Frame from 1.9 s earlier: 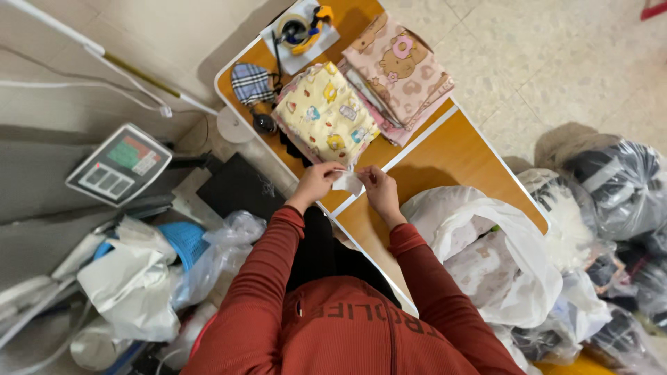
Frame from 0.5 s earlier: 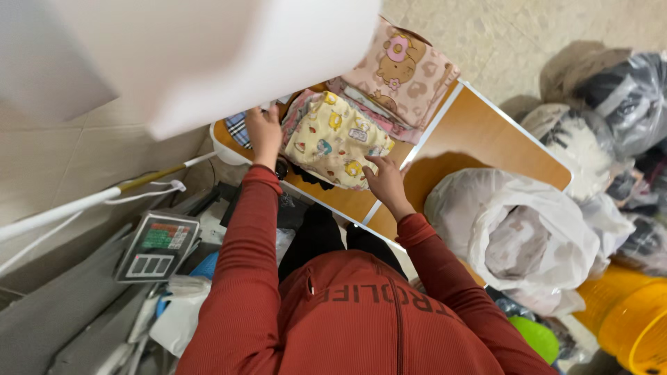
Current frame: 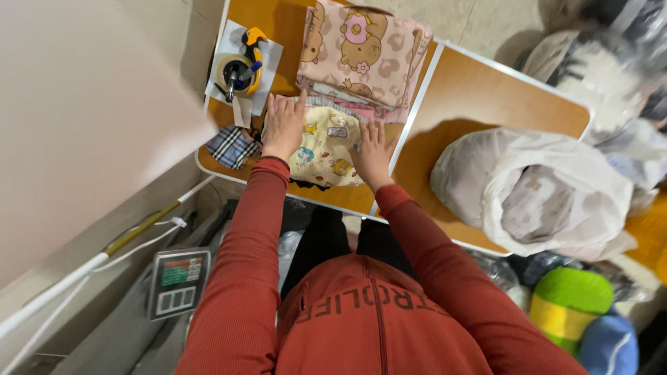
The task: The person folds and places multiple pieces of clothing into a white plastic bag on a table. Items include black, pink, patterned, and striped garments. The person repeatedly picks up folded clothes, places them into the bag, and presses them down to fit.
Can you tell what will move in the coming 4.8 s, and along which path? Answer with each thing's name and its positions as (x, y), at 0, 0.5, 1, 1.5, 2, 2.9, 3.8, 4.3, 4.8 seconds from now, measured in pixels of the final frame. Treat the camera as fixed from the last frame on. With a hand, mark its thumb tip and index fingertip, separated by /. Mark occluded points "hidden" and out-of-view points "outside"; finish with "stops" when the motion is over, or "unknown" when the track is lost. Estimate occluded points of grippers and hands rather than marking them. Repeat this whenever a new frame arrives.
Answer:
yellow cartoon-print garment: (325, 146) (317, 153) (314, 158) (323, 170) (381, 117) (521, 191) (531, 183) (553, 187) (561, 176)
white plastic bag: (532, 192) (532, 192) (532, 192) (532, 192) (532, 192) (532, 192) (532, 192) (529, 168) (618, 178)
left hand: (300, 123)/(302, 96) (288, 138)/(298, 129) (288, 150)/(291, 135) (297, 168)/(296, 150) (384, 112)/(385, 98) (635, 203)/(636, 191) (610, 174)/(621, 163) (595, 237)/(619, 216) (595, 224)/(613, 199)
right hand: (350, 152)/(361, 122) (346, 146)/(354, 132) (346, 160)/(351, 143) (371, 179)/(371, 169) (459, 140)/(453, 135) (585, 251)/(583, 240) (562, 219)/(555, 214) (594, 222)/(592, 225) (651, 212)/outside

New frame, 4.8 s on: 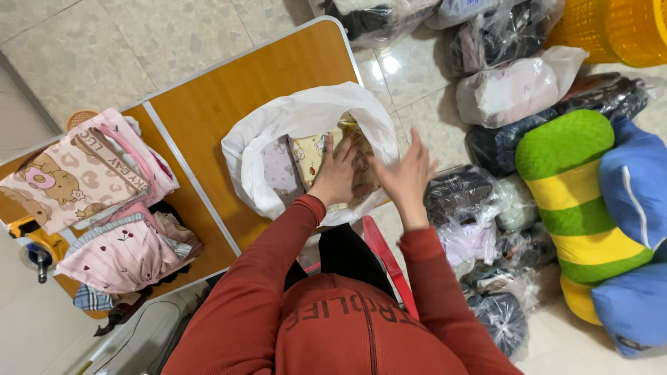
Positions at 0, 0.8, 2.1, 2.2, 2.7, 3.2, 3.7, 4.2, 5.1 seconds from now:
yellow cartoon-print garment: (325, 158) (351, 161) (342, 169) stops
white plastic bag: (310, 154) (310, 154) (299, 203) (302, 205) (315, 189) (307, 184) (305, 188) (299, 182) (302, 179)
left hand: (368, 188)/(366, 151) (323, 133)/(322, 126) (260, 225)/(250, 212) (253, 225)/(249, 215) (260, 232)/(267, 226) (232, 239)/(238, 232) (218, 224)/(212, 221) (188, 195)/(187, 197) (234, 266)/(191, 259)
right hand: (371, 158)/(417, 126) (370, 152)/(374, 140) (298, 188)/(275, 163) (293, 190)/(279, 173) (322, 261)/(315, 246) (360, 193)/(387, 161) (382, 213)/(394, 190) (354, 152)/(361, 144) (286, 270)/(279, 241)

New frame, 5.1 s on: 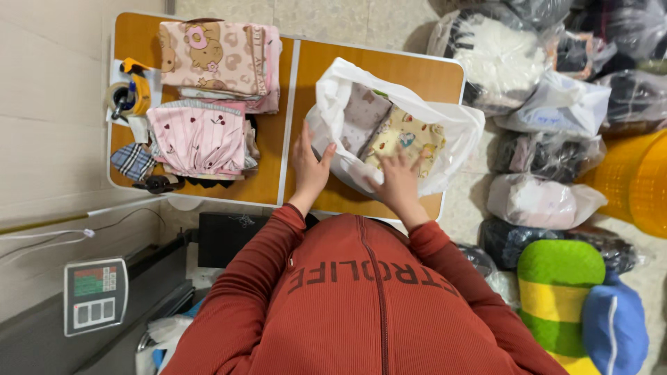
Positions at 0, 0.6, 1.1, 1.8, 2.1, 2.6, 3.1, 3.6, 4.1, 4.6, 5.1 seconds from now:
pink cherry-print garment: (200, 138) (200, 138) (200, 138) (200, 138) (184, 155) (190, 161) (168, 165) (205, 166) (327, 144) (336, 144) (323, 129)
white plastic bag: (391, 130) (393, 143) (361, 138) stops
left hand: (334, 146)/(303, 121) (311, 147)/(302, 140) (256, 196)/(242, 180) (150, 181)/(142, 170) (121, 144)/(111, 128) (123, 139)/(119, 129) (98, 156)/(96, 148) (125, 162)/(123, 153) (280, 152)/(281, 136) (316, 143)/(318, 143) (311, 134)/(298, 132)
right hand: (367, 178)/(380, 148) (349, 197)/(352, 172) (283, 222)/(275, 199) (202, 199)/(196, 186) (192, 163)/(190, 147) (185, 140)/(187, 128) (173, 151)/(177, 145) (230, 168)/(230, 158) (375, 143)/(375, 139) (353, 109)/(359, 107) (331, 84)/(341, 74)

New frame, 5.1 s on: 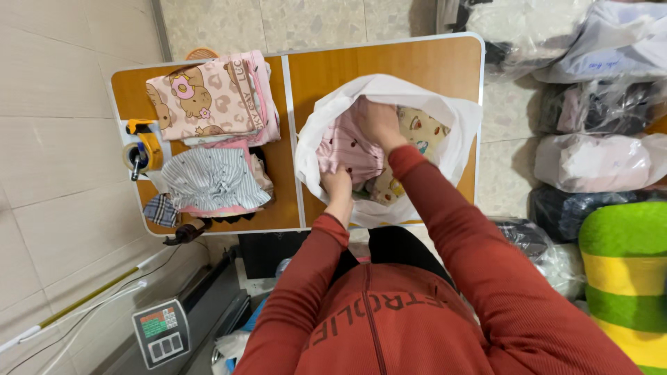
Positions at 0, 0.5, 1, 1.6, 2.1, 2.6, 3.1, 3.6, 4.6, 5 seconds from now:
pink cherry-print garment: (352, 149) (360, 131) (363, 140) (357, 121) (362, 124) stops
left hand: (342, 164)/(328, 162) (351, 158)/(327, 156) (349, 119)/(339, 103) (369, 143)/(357, 113) (358, 163)/(361, 131) (362, 178)/(355, 143) (371, 210)/(354, 179) (301, 245)/(276, 224) (161, 179)/(144, 163) (156, 178)/(146, 166)
right hand: (356, 110)/(364, 96) (339, 163)/(328, 140) (350, 128)/(343, 106) (363, 137)/(371, 110) (363, 166)/(382, 135) (362, 171)/(381, 138) (375, 187)/(403, 156) (307, 247)/(309, 213) (210, 183)/(213, 162) (208, 169)/(208, 151)

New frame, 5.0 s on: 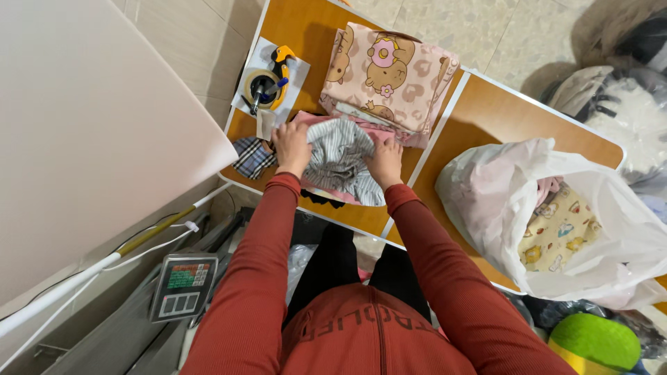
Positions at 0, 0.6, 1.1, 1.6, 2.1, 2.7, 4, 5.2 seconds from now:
grey-and-white striped garment: (340, 158) (352, 189) (483, 243) (575, 238) (535, 194) (544, 191) (547, 172) (540, 187)
left hand: (309, 145)/(306, 126) (326, 201)/(321, 179) (489, 289)/(486, 263) (596, 272)/(591, 254) (532, 225)/(512, 214) (631, 263)/(582, 229) (617, 179)/(631, 162) (534, 227)/(524, 212)
right hand: (366, 160)/(377, 140) (389, 196)/(394, 187) (579, 265)/(607, 251) (644, 225)/(644, 202) (601, 177)/(624, 162) (534, 215)/(552, 186) (621, 220)/outside (534, 243)/(533, 224)

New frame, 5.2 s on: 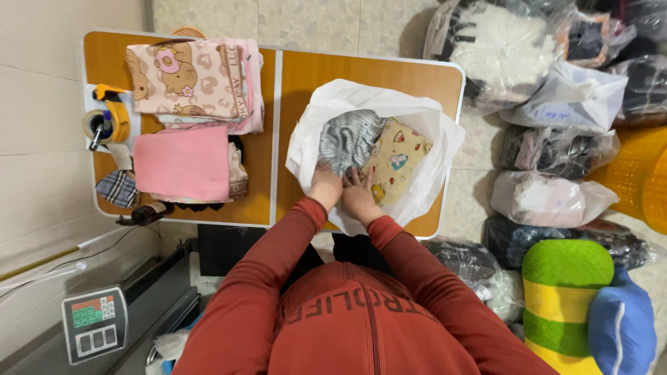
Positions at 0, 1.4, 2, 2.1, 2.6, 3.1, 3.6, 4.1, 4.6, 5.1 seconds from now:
grey-and-white striped garment: (349, 141) (304, 167) stops
plain pink garment: (182, 164) (182, 164) (182, 164) (182, 164) (182, 164) (157, 174) (118, 189) (95, 199) (111, 207) (194, 213)
left hand: (338, 181)/(330, 170) (211, 263)/(204, 247) (180, 211)/(173, 196) (185, 206)/(180, 191) (195, 195)/(169, 175) (157, 202)/(162, 190) (95, 227)/(87, 210) (56, 233)/(45, 223) (30, 236)/(37, 228) (125, 258)/(125, 232)
right hand: (343, 196)/(339, 179) (217, 263)/(199, 252) (189, 233)/(185, 221) (193, 230)/(192, 218) (198, 224)/(200, 212) (178, 204)/(165, 175) (134, 196)/(130, 187) (96, 203)/(82, 195) (111, 213)/(94, 201) (215, 251)/(198, 223)

